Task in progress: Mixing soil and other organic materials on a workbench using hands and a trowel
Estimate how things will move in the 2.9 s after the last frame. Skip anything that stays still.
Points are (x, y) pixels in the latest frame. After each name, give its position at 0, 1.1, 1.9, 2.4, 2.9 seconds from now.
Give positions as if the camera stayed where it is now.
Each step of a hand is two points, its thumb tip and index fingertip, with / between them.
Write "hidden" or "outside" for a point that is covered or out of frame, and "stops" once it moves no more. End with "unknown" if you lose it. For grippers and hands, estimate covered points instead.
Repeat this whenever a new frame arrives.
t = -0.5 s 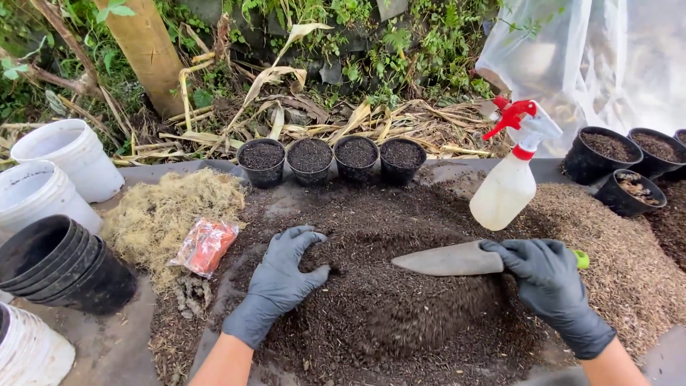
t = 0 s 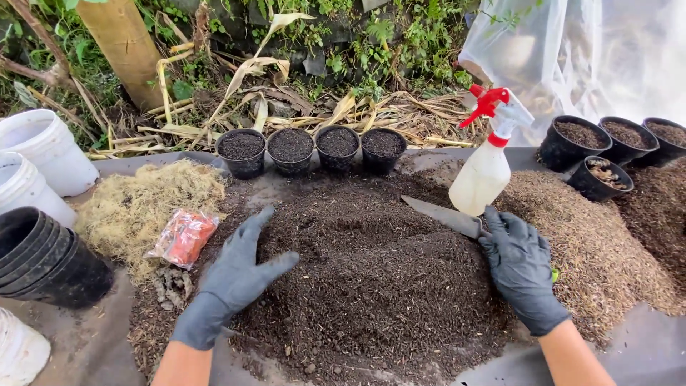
left hand: (298, 259)/(274, 208) (347, 199)/(341, 172) (291, 189)/(283, 155) (296, 185)/(289, 159) (295, 191)/(289, 163)
right hand: (484, 240)/(487, 210) (371, 207)/(365, 174) (376, 352)/(346, 333) (325, 293)/(302, 265) (323, 275)/(316, 251)

